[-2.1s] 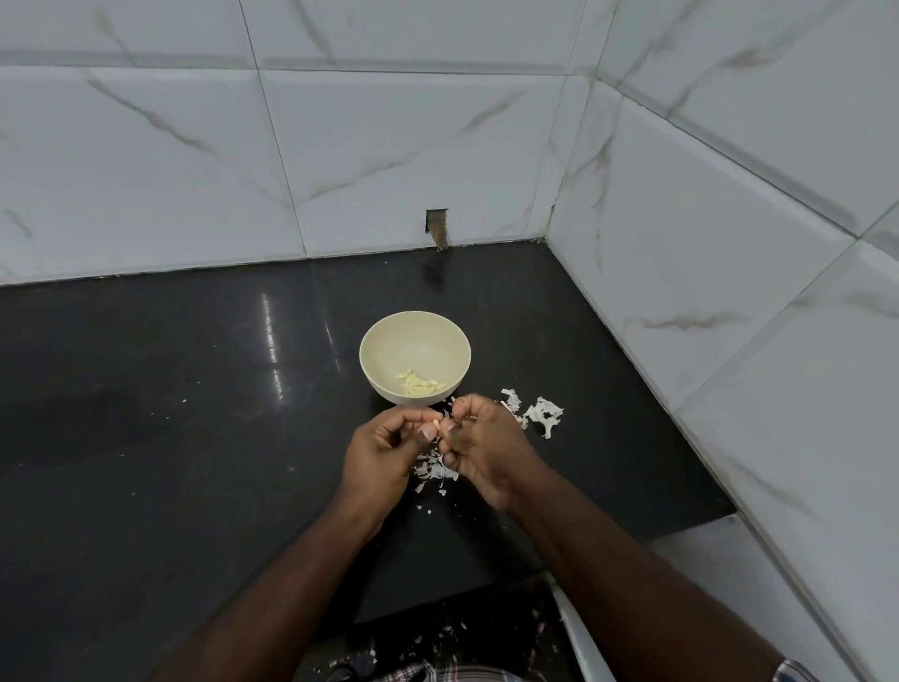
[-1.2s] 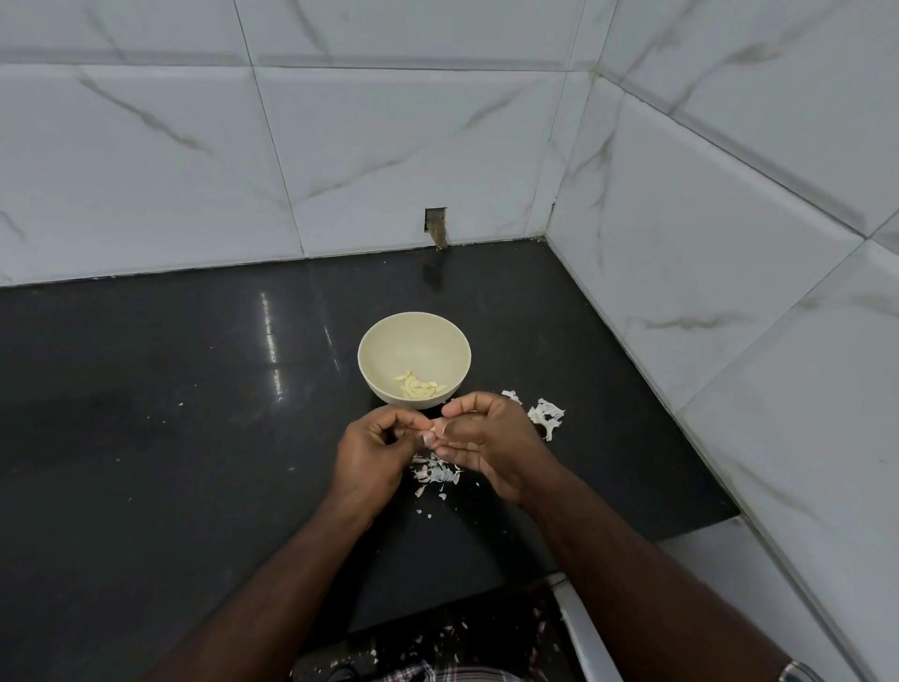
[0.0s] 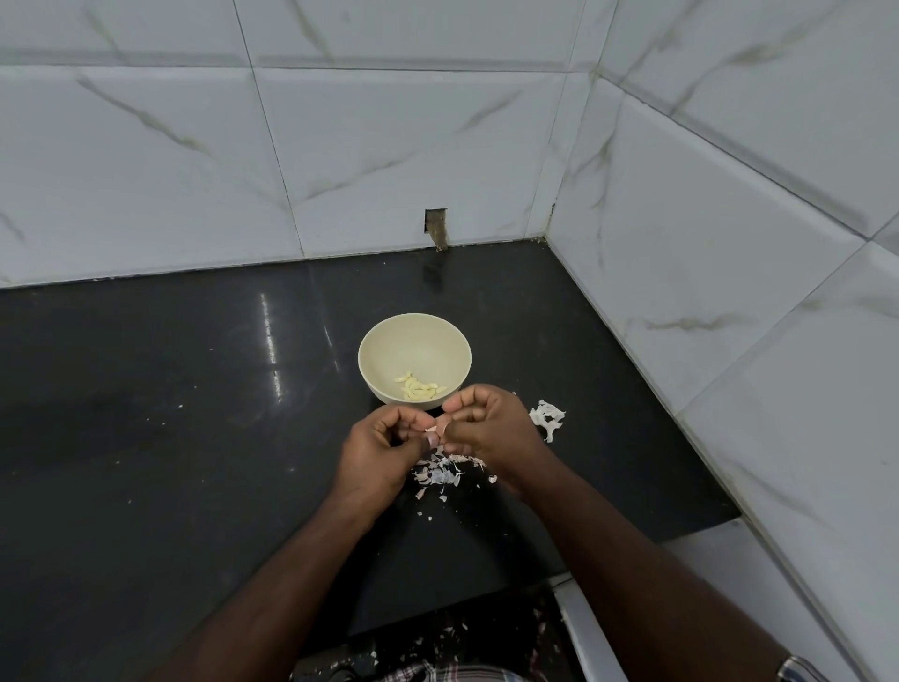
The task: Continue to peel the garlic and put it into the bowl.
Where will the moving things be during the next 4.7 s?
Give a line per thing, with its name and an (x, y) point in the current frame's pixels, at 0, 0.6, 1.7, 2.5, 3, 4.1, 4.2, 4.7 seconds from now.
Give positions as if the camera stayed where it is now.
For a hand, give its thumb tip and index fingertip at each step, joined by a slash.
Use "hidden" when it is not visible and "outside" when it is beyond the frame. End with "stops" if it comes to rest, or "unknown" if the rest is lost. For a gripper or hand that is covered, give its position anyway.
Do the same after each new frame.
right hand: (444, 432)/(446, 414) (440, 429)/(444, 410) (436, 434)/(435, 415) (451, 415)/(443, 414) (439, 426)/(434, 419) (441, 431)/(441, 420) (439, 434)/(439, 420) (448, 427)/(435, 421)

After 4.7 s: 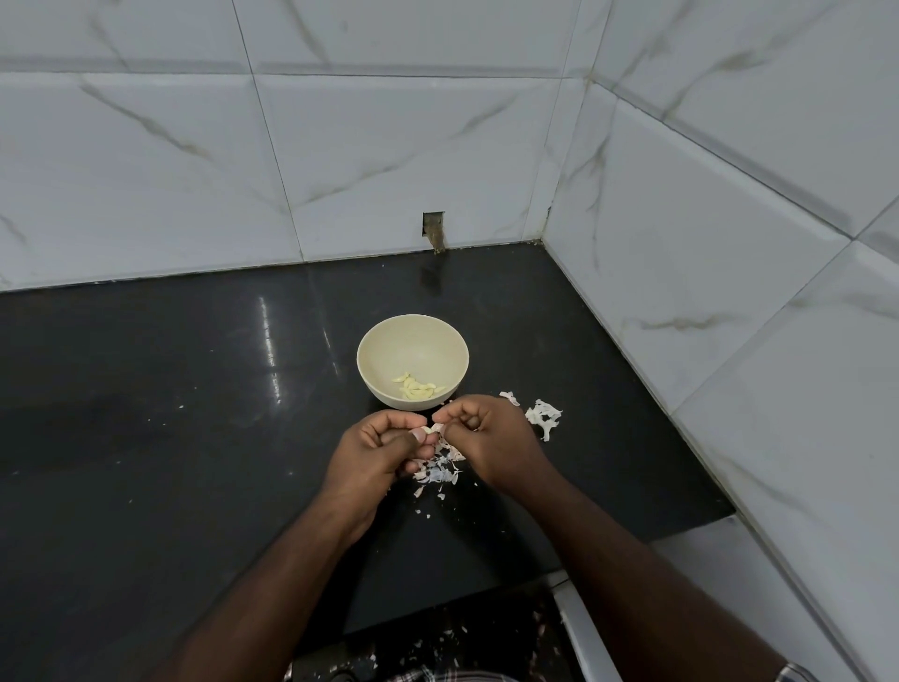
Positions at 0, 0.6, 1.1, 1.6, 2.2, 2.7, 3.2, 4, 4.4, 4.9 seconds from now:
small garlic clove: (431, 429) (430, 432) (430, 429) (443, 425) (438, 436) (430, 407) hidden hidden hidden hidden
small garlic clove: hidden hidden hidden hidden hidden hidden (396, 432) (396, 432) (395, 437) (403, 450)
left hand: (421, 433)/(425, 425) (428, 441)/(425, 428) (430, 439)/(427, 422) (417, 438)/(420, 424) (419, 434)/(414, 424) (387, 415)/(398, 416) (387, 483)/(383, 474) (376, 459)/(386, 460) (373, 456)/(386, 451) (377, 453)/(390, 447)
right hand: (446, 426)/(433, 420) (435, 430)/(432, 420) (437, 431)/(435, 419) (442, 426)/(440, 420) (436, 437)/(427, 413) (433, 407)/(439, 412) (446, 390)/(434, 388) (409, 449)/(406, 456) (405, 439)/(395, 435) (412, 452)/(405, 443)

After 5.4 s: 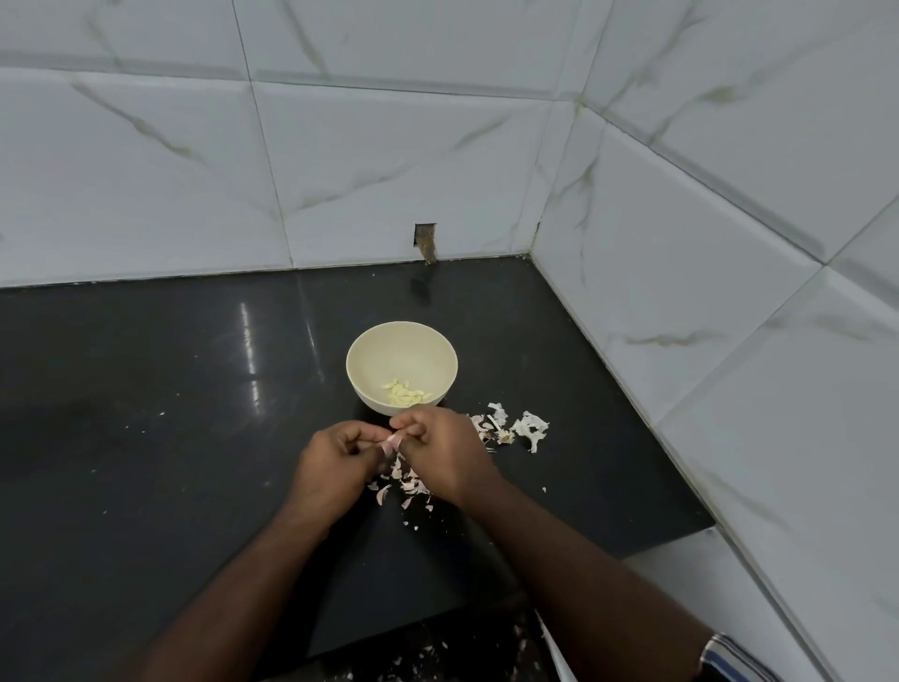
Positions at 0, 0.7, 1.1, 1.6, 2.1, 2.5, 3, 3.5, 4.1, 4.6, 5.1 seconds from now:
small garlic clove: (393, 440) (420, 432) (430, 432) (428, 424) (426, 423) (429, 429) stops
left hand: (387, 448)/(394, 442) (416, 439)/(419, 435) (428, 440)/(430, 433) (421, 435)/(427, 431) (422, 435)/(429, 427) (421, 435)/(431, 433) (422, 438)/(428, 432) (420, 434)/(433, 426) (422, 434)/(424, 426) (418, 434)/(423, 428) (424, 438)/(427, 431)
right hand: (399, 434)/(392, 422) (424, 438)/(422, 442) (439, 439)/(443, 445) (441, 426)/(433, 415) (437, 428)/(434, 412) (440, 436)/(429, 415) (436, 440)/(436, 439) (441, 439)/(434, 435) (437, 439)/(433, 431) (435, 439)/(433, 432) (434, 450)/(437, 439)

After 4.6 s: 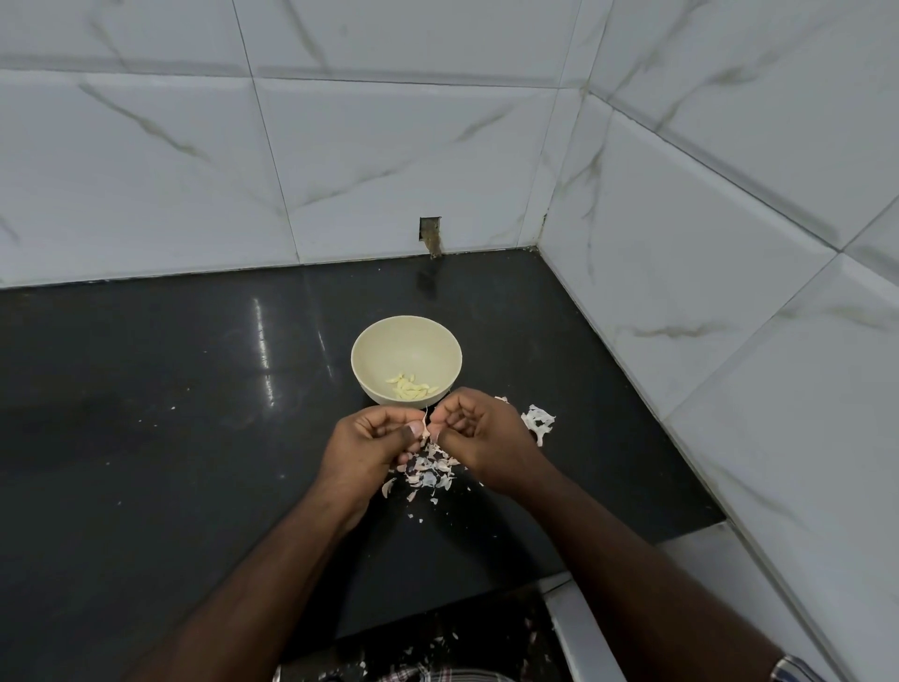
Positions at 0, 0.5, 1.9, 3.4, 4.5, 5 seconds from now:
right hand: (436, 433)/(433, 426) (435, 444)/(438, 433) (447, 440)/(445, 430) (434, 445)/(434, 450) (434, 434)/(432, 441) (448, 431)/(435, 412)

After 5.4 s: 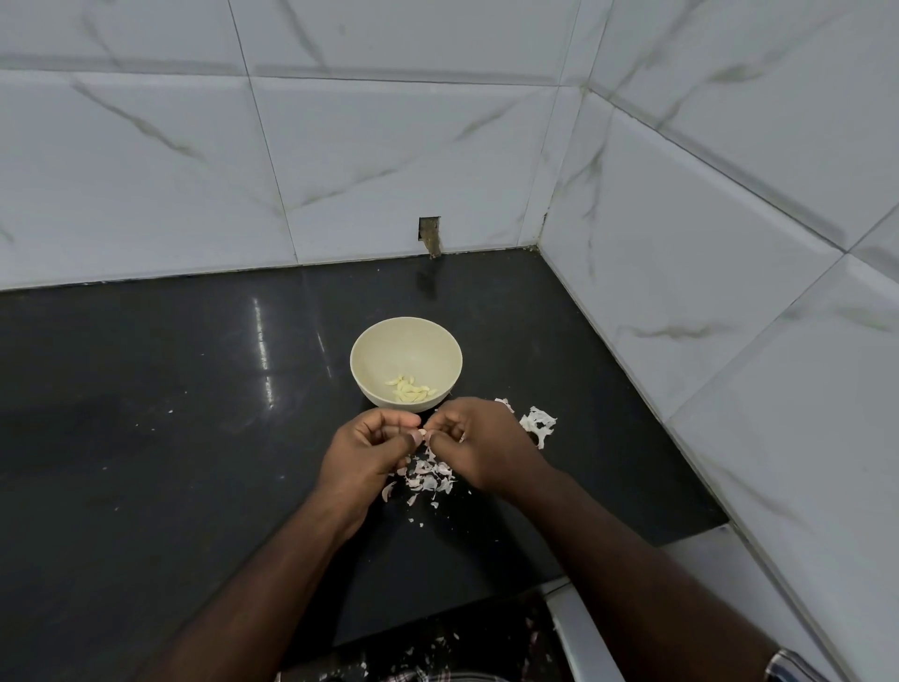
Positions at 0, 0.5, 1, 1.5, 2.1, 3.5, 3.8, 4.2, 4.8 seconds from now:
right hand: (429, 436)/(426, 441) (421, 434)/(437, 436) (440, 429)/(430, 419) (436, 442)/(430, 432) (441, 436)/(436, 429) (422, 441)/(412, 422) (424, 443)/(420, 427) (425, 440)/(421, 436) (437, 417)/(434, 419)

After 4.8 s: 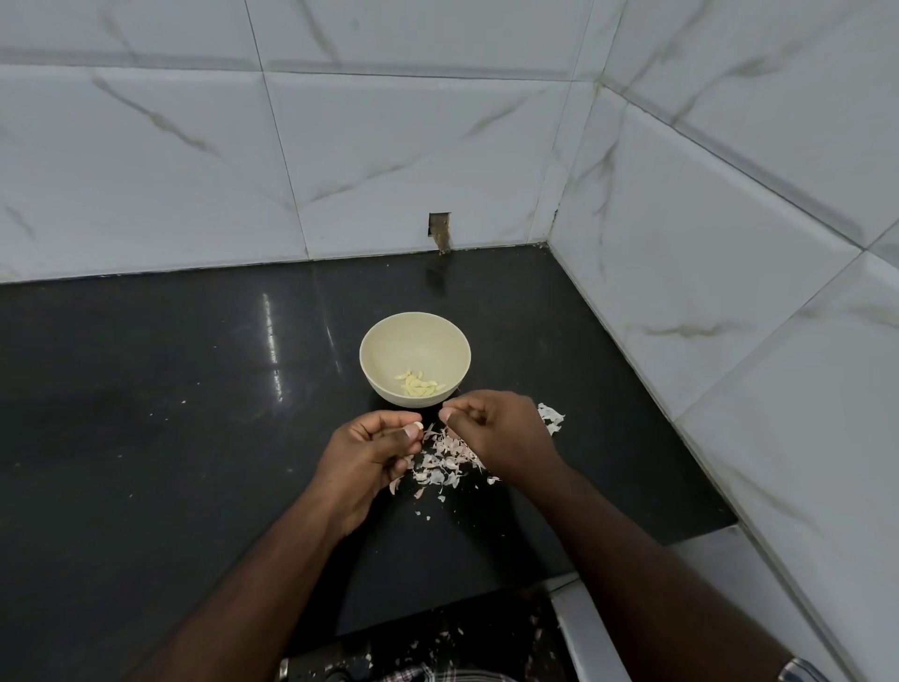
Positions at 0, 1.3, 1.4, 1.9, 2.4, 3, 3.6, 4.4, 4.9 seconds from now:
slender pinkish garlic clove: (393, 487) (398, 474) (406, 461) (435, 441) (443, 438) (437, 432) (439, 427) (435, 423) (426, 425)
left hand: (418, 431)/(422, 422) (402, 478)/(396, 473) (409, 467)/(401, 465) (431, 445)/(429, 442) (435, 441)/(443, 434) (428, 441)/(439, 445) (431, 428)/(438, 423) (426, 435)/(436, 424) (424, 427)/(425, 420)
right hand: (445, 412)/(442, 414) (434, 443)/(430, 444) (428, 457)/(421, 450) (441, 440)/(435, 441) (449, 443)/(445, 444) (451, 426)/(440, 433) (435, 429)/(439, 438) (438, 433)/(444, 437) (425, 424)/(426, 426)

